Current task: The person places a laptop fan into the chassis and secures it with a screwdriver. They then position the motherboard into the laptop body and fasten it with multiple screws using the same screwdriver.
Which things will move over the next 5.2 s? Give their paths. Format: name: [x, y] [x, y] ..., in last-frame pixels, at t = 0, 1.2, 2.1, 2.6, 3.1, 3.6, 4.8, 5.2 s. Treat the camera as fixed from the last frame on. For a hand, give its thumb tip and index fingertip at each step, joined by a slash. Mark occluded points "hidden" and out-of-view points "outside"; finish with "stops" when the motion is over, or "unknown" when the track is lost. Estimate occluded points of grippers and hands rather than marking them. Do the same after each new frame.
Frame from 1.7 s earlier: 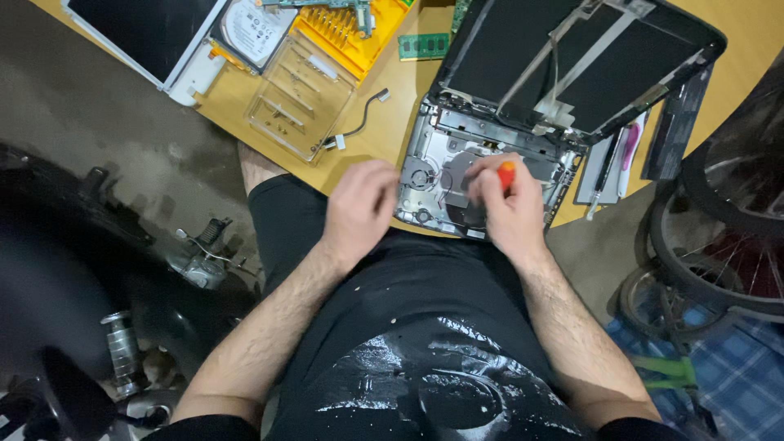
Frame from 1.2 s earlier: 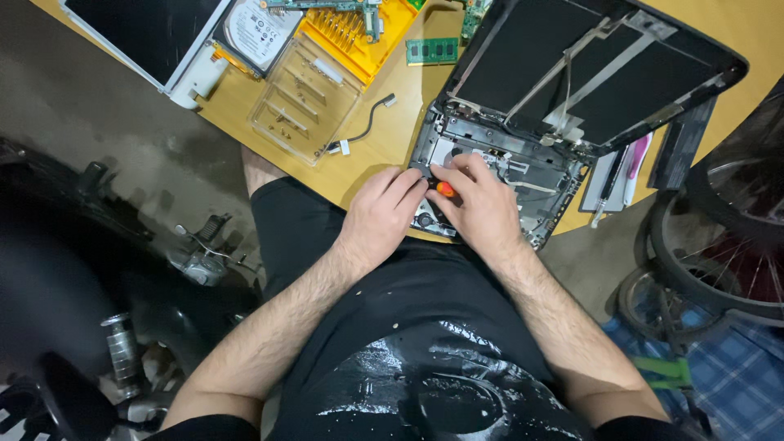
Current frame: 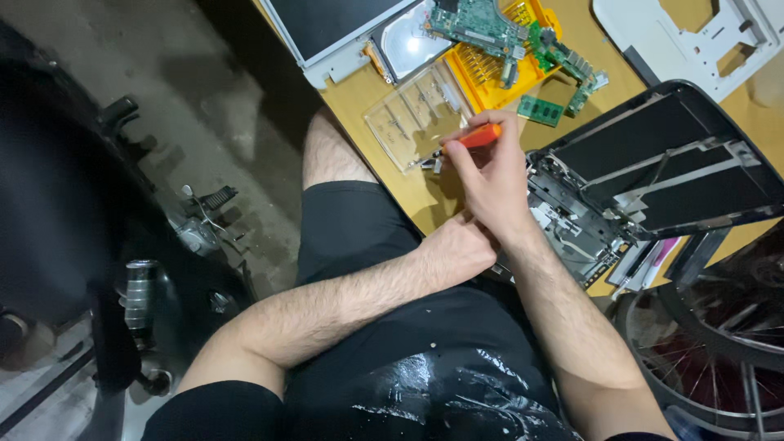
orange-handled screwdriver: [473, 138] [490, 142] [558, 214] [552, 215] [555, 218] [546, 221] stops
left hand: [489, 231]/[487, 242] [492, 240]/[490, 243] [506, 229]/[508, 221] [507, 229]/[508, 221] [507, 230]/[507, 222] [503, 233]/[504, 221] [507, 228]/[506, 218] [505, 227]/[505, 218]
right hand: [451, 144]/[474, 122] [471, 141]/[495, 129] [534, 203]/[557, 206] [531, 202]/[553, 206] [532, 205]/[555, 208] [519, 210]/[548, 213] stops

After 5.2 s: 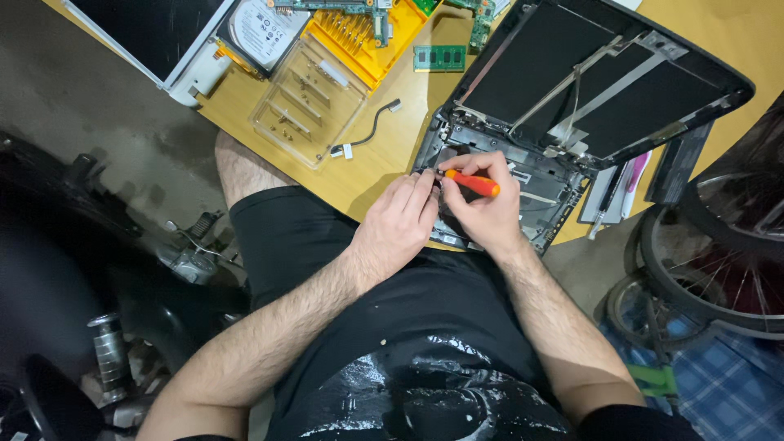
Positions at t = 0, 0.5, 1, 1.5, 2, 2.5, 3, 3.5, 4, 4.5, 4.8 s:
orange-handled screwdriver: [470, 183] [459, 177] [448, 173] [439, 172] stops
right hand: [443, 175]/[468, 172] [442, 184]/[448, 169] [448, 184]/[444, 173] [451, 179]/[461, 177] [446, 181]/[463, 180] [445, 178]/[465, 180] [444, 165]/[472, 180] [444, 178]/[463, 163] [440, 179]/[467, 163] [455, 163]/[478, 169] [449, 171]/[468, 174]

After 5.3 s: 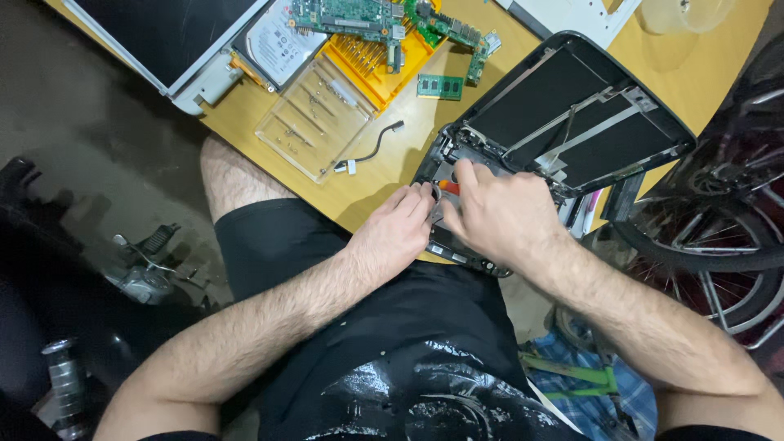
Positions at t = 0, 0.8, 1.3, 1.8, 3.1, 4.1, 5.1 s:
right hand: [454, 192]/[472, 187] [458, 186]/[475, 193] [446, 199]/[465, 188] [453, 193]/[462, 183] [446, 193]/[457, 190] [453, 186]/[456, 176] [454, 182]/[463, 184]

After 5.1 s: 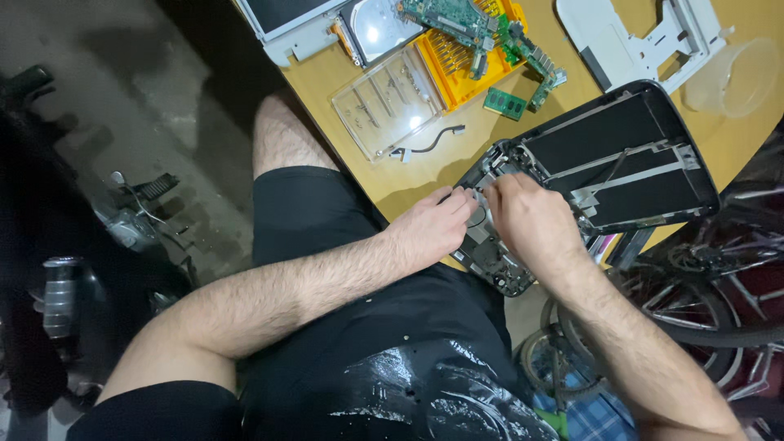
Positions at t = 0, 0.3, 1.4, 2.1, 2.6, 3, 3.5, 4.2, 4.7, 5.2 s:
orange-handled screwdriver: [489, 189] [487, 189] [492, 192] [489, 193] [527, 256] [496, 226] [444, 143] [511, 189] [499, 226] [493, 225]
left hand: [462, 220]/[463, 212] [464, 219]/[464, 212] [462, 218]/[463, 211] [450, 238]/[461, 213] [439, 227]/[440, 224] [433, 218]/[427, 214] [392, 172]/[381, 167] [407, 187]/[407, 176] [453, 224]/[454, 193] [458, 219]/[465, 194]
right hand: [498, 192]/[505, 197] [498, 191]/[507, 194] [489, 197]/[498, 185] [495, 192]/[497, 191] [515, 249]/[523, 239] [469, 225]/[482, 216] [434, 138]/[442, 131] [510, 183]/[510, 177] [485, 222]/[506, 217] [475, 222]/[497, 218]

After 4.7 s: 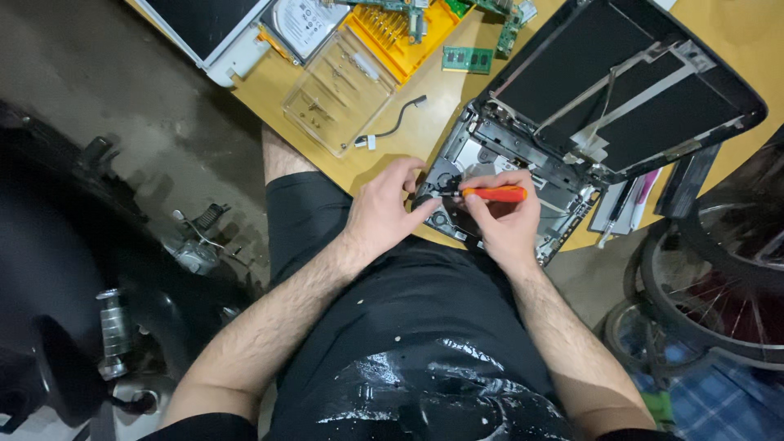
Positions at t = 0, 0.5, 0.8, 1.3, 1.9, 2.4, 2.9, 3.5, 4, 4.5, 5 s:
left hand: [434, 202]/[425, 169] [440, 196]/[439, 167] [435, 200]/[438, 168] [427, 194]/[429, 165] [427, 196]/[431, 164] [427, 193]/[430, 163] [430, 190]/[430, 162] [428, 184]/[429, 161] [425, 187]/[427, 166] stops
right hand: [471, 193]/[495, 182] [461, 195]/[485, 186] [459, 191]/[482, 182] [460, 190]/[483, 179] [458, 191]/[480, 180] [457, 190]/[479, 179] [456, 190]/[480, 179] [461, 187]/[483, 178] [460, 187]/[483, 177] [461, 188]/[483, 177] [453, 195]/[476, 188]

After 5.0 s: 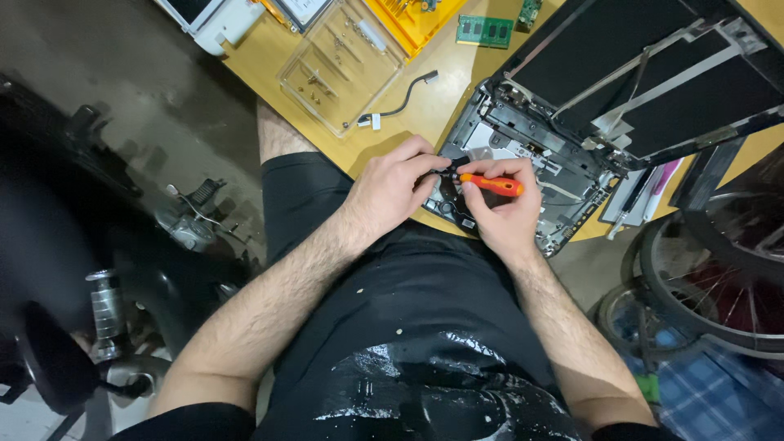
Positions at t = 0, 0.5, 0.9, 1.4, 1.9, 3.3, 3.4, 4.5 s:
orange-handled screwdriver: [488, 184] [467, 185] [447, 186] [451, 187] [449, 188] [445, 180] [445, 179] hidden
left hand: [434, 176]/[445, 165] [433, 177]/[444, 166] [434, 179]/[445, 166] [434, 178]/[443, 167] [433, 177]/[442, 174] [436, 178]/[445, 166] [435, 177]/[445, 168] [432, 207]/[447, 163]
right hand: [463, 182]/[489, 176] [455, 187]/[469, 176] [449, 191]/[475, 196] [448, 198]/[474, 191] [453, 205]/[472, 204] [453, 203]/[455, 187] [455, 205]/[461, 192] [463, 194]/[452, 171]

